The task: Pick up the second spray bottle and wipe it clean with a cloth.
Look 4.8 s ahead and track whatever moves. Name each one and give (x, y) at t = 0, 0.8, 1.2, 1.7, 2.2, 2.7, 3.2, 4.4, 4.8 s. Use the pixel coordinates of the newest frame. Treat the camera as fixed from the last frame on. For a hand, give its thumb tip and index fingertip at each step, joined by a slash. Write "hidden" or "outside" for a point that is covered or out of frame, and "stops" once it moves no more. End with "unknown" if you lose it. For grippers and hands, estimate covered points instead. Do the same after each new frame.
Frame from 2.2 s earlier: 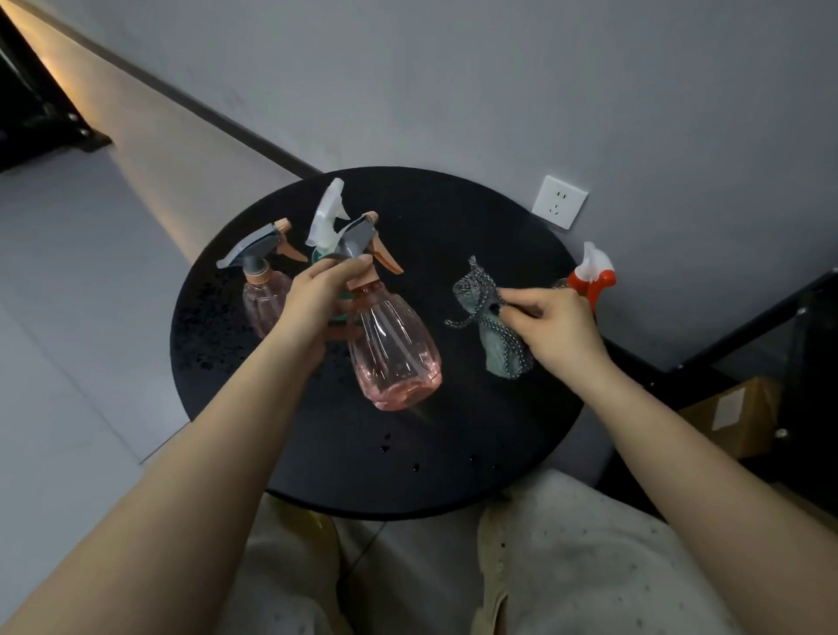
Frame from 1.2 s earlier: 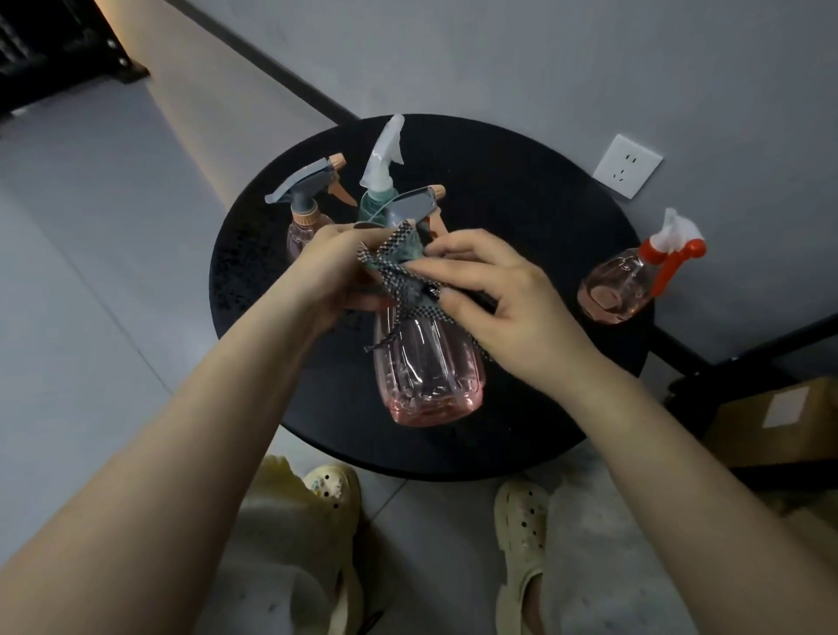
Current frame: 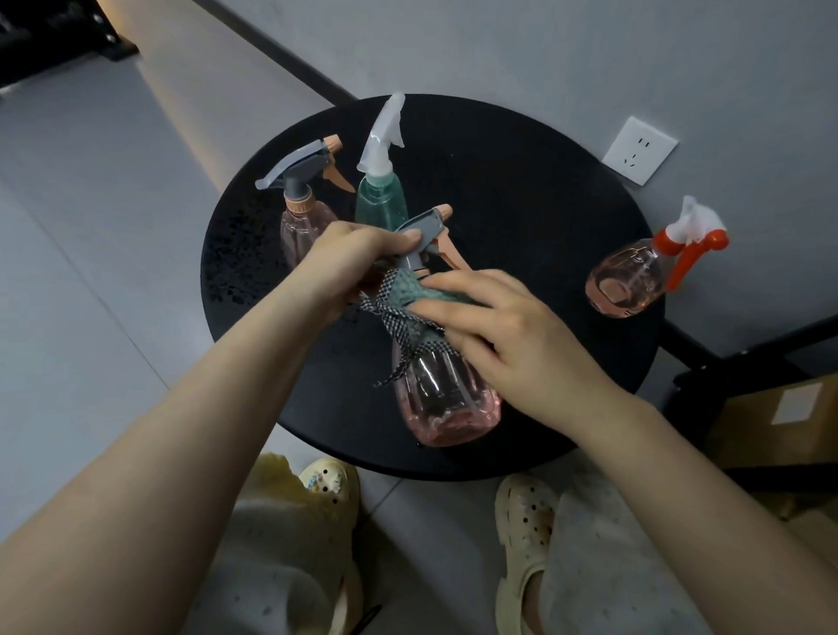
pink spray bottle with gray and peach trigger: (432, 343) (427, 330) (426, 326) (427, 324) (420, 323) (441, 338) (418, 334) (428, 353) (410, 336)
green cloth with checkered trim: (412, 309) (410, 332) (416, 336) (414, 345) (422, 363) (430, 314) (416, 384) (416, 316) (410, 414)
left hand: (424, 241)/(425, 253) (418, 224)/(407, 243) (410, 223)/(400, 239) (404, 222)/(393, 237) (403, 225)/(392, 238) (425, 234)/(417, 252) (409, 234)/(402, 249) (436, 240)/(428, 265) (408, 217)/(400, 241)
right hand: (446, 324)/(408, 303) (445, 349)/(412, 333) (451, 360)/(418, 342) (448, 355)/(416, 346) (459, 373)/(427, 369) (461, 323)/(430, 305) (451, 395)/(421, 393) (447, 333)/(416, 305) (433, 421)/(411, 419)

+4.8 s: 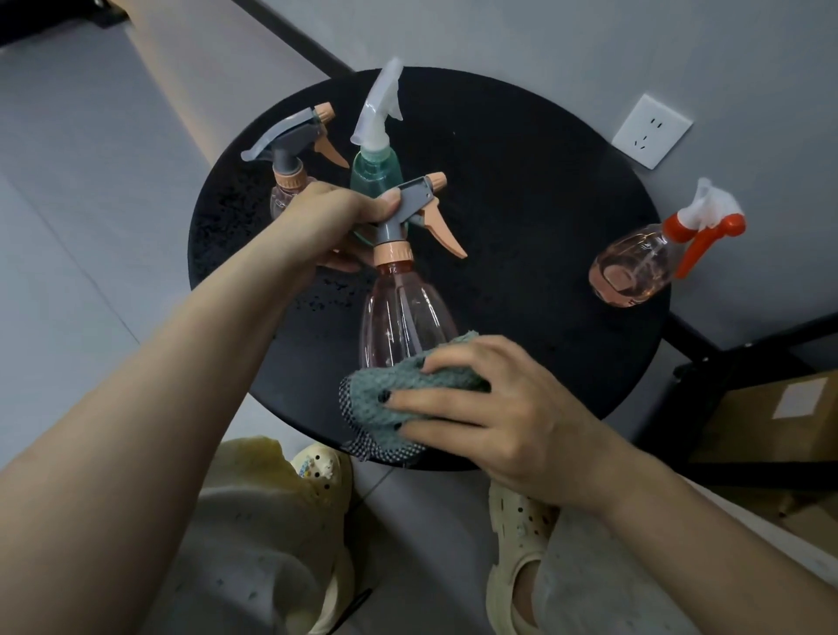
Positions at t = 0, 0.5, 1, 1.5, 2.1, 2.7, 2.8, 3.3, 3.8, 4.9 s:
pink spray bottle with gray and peach trigger: (403, 321) (422, 333) (416, 311) (412, 307) (426, 319) (415, 306) (426, 320) (387, 278) (419, 302) (437, 288)
green cloth with checkered trim: (401, 403) (410, 307) (414, 357) (415, 338) (428, 279) (421, 334) (435, 297) (435, 351) (436, 269) (484, 296)
left hand: (403, 193)/(394, 219) (429, 210)/(429, 240) (416, 188)/(419, 218) (412, 185)/(411, 213) (444, 190)/(448, 218) (421, 177)/(424, 203) (441, 190)/(442, 221) (382, 150)/(383, 178) (423, 174)/(423, 200) (438, 156)/(443, 193)
right hand: (425, 412)/(401, 409) (440, 325)/(414, 297) (460, 361)/(426, 351) (456, 352)/(429, 334) (471, 298)/(439, 265) (466, 344)/(436, 325) (475, 316)/(444, 285) (477, 362)/(450, 346) (471, 311)/(450, 267) (426, 387)/(472, 265)

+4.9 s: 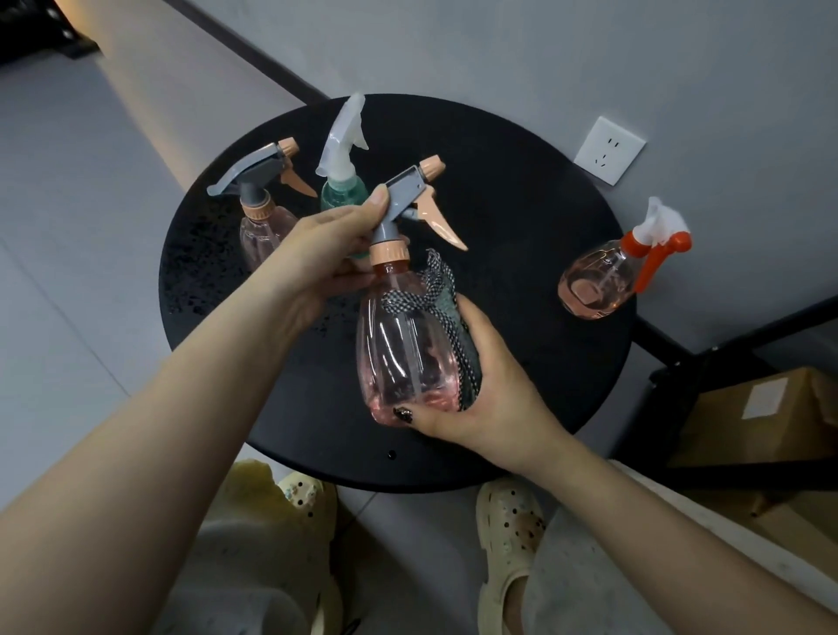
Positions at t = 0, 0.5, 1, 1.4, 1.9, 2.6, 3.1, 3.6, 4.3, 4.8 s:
pink spray bottle with gray and peach trigger: (402, 314) (403, 274) (411, 308) (400, 319) (403, 314) (408, 310) (394, 295) (405, 314) (405, 316) (406, 309)
green cloth with checkered trim: (448, 321) (430, 304) (409, 325) (384, 370) (405, 328) (413, 336) (394, 365) (407, 337) (405, 342) (407, 350)
left hand: (396, 189)/(404, 222) (395, 198)/(394, 223) (422, 228)/(422, 239) (426, 240)/(418, 247) (427, 241)/(405, 241) (408, 237)/(425, 240) (391, 200)/(387, 218) (429, 229)/(423, 252) (426, 230)/(424, 252) (428, 222)/(420, 247)
right hand: (393, 414)/(437, 290) (412, 380)/(422, 294) (431, 360)/(404, 313) (420, 401)/(382, 381) (437, 353)/(416, 307) (431, 355)/(402, 321) (422, 411)/(383, 387) (422, 358)/(399, 294) (406, 375)/(389, 307) (411, 371)/(392, 310)

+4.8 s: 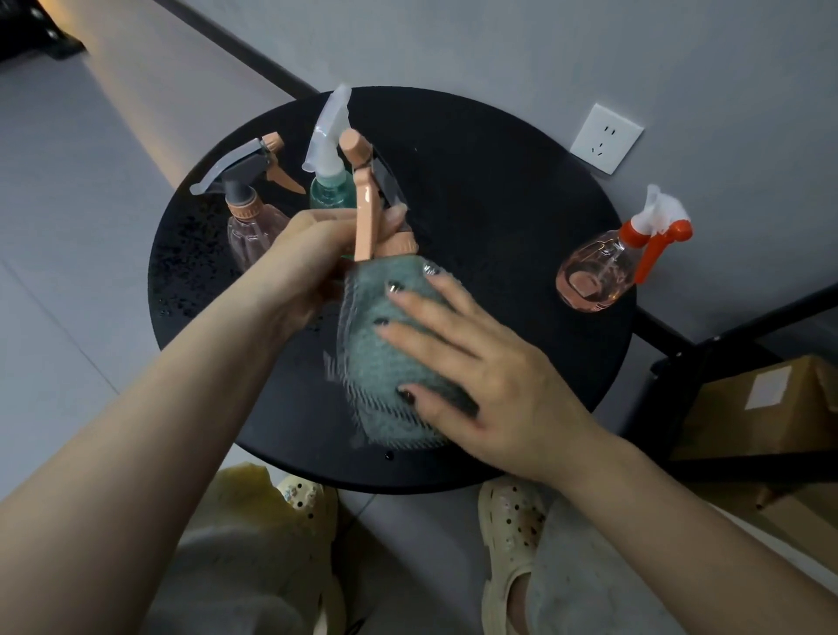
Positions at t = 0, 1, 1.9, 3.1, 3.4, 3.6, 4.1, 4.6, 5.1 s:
pink spray bottle with gray and peach trigger: (397, 308) (395, 299) (397, 302) (402, 311) (406, 313) (414, 324) (403, 311) (391, 292) (398, 297)
green cloth with checkered trim: (398, 351) (397, 351) (398, 381) (406, 347) (403, 366) (414, 342) (400, 370) (393, 364) (430, 317)
left hand: (417, 217)/(410, 243) (403, 199)/(403, 226) (401, 204)/(411, 229) (419, 218)/(411, 240) (421, 218)/(418, 247) (429, 234)/(430, 257) (419, 211)/(418, 243) (387, 199)/(402, 234) (390, 193)/(407, 221)
right hand: (403, 373)/(382, 309) (408, 386)/(391, 309) (414, 403)/(382, 356) (416, 364)/(395, 301) (417, 377)/(389, 329) (430, 332)/(412, 271) (415, 379)/(385, 334) (410, 406)/(380, 357) (415, 364)/(433, 258)

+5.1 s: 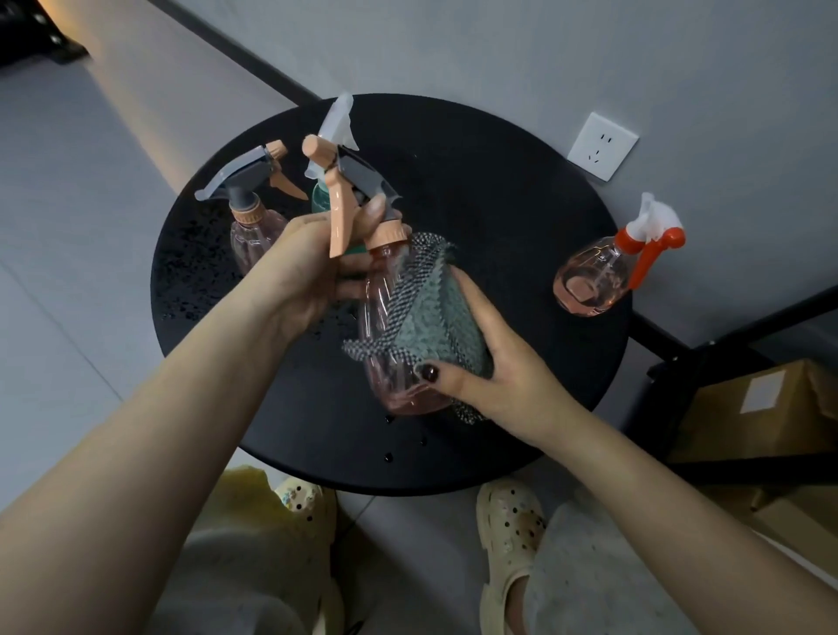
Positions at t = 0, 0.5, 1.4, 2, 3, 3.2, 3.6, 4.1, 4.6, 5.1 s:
pink spray bottle with gray and peach trigger: (398, 301) (428, 271) (394, 290) (413, 309) (406, 317) (386, 315) (406, 319) (394, 314) (388, 314) (402, 330)
green cloth with checkered trim: (429, 321) (463, 292) (401, 362) (416, 341) (410, 356) (392, 374) (414, 347) (396, 369) (387, 372) (408, 344)
left hand: (391, 201)/(407, 227) (440, 223)/(428, 223) (385, 199)/(395, 222) (431, 221)/(431, 238) (421, 228)/(421, 254) (408, 216)/(409, 241) (427, 217)/(428, 251) (404, 204)/(416, 243) (399, 206)/(410, 242) (414, 220)/(420, 254)
right hand: (415, 366)/(432, 264) (421, 354)/(466, 251) (406, 415)/(378, 359) (407, 380)/(414, 282) (404, 378)/(387, 320) (403, 418)/(371, 387) (423, 338)/(413, 271) (403, 395)/(379, 343) (393, 422)/(366, 370) (424, 344)/(415, 269)

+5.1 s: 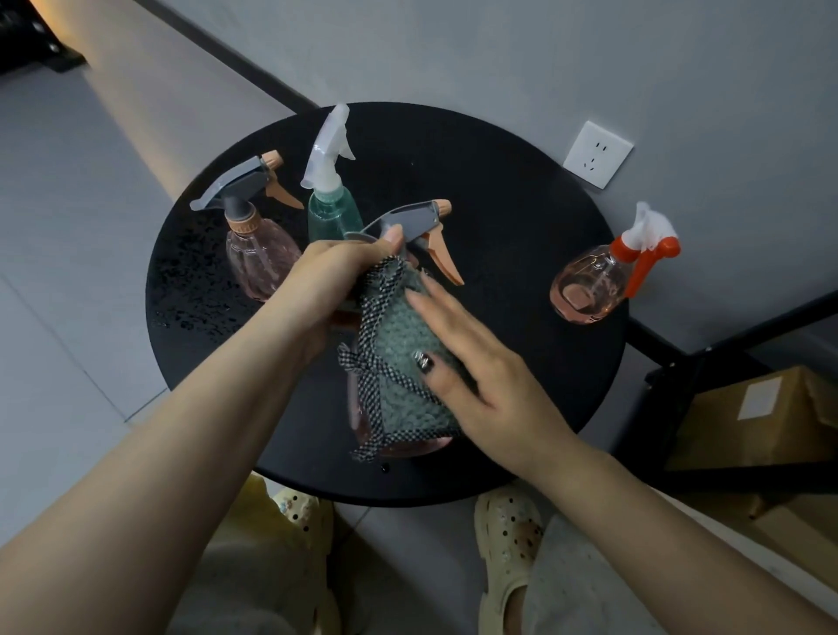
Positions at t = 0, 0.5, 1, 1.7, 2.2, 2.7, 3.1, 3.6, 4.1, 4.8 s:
green cloth with checkered trim: (403, 356) (394, 380) (379, 393) (380, 394) (416, 370) (419, 371) (400, 374) (425, 363) (401, 377) (401, 385)
right hand: (419, 356)/(411, 281) (414, 388)/(382, 338) (396, 431)/(360, 397) (393, 437)/(361, 407) (418, 375)/(407, 309) (426, 365)/(408, 309) (403, 418)/(380, 370) (436, 354)/(425, 287) (411, 410)/(383, 369) (404, 423)/(378, 391)

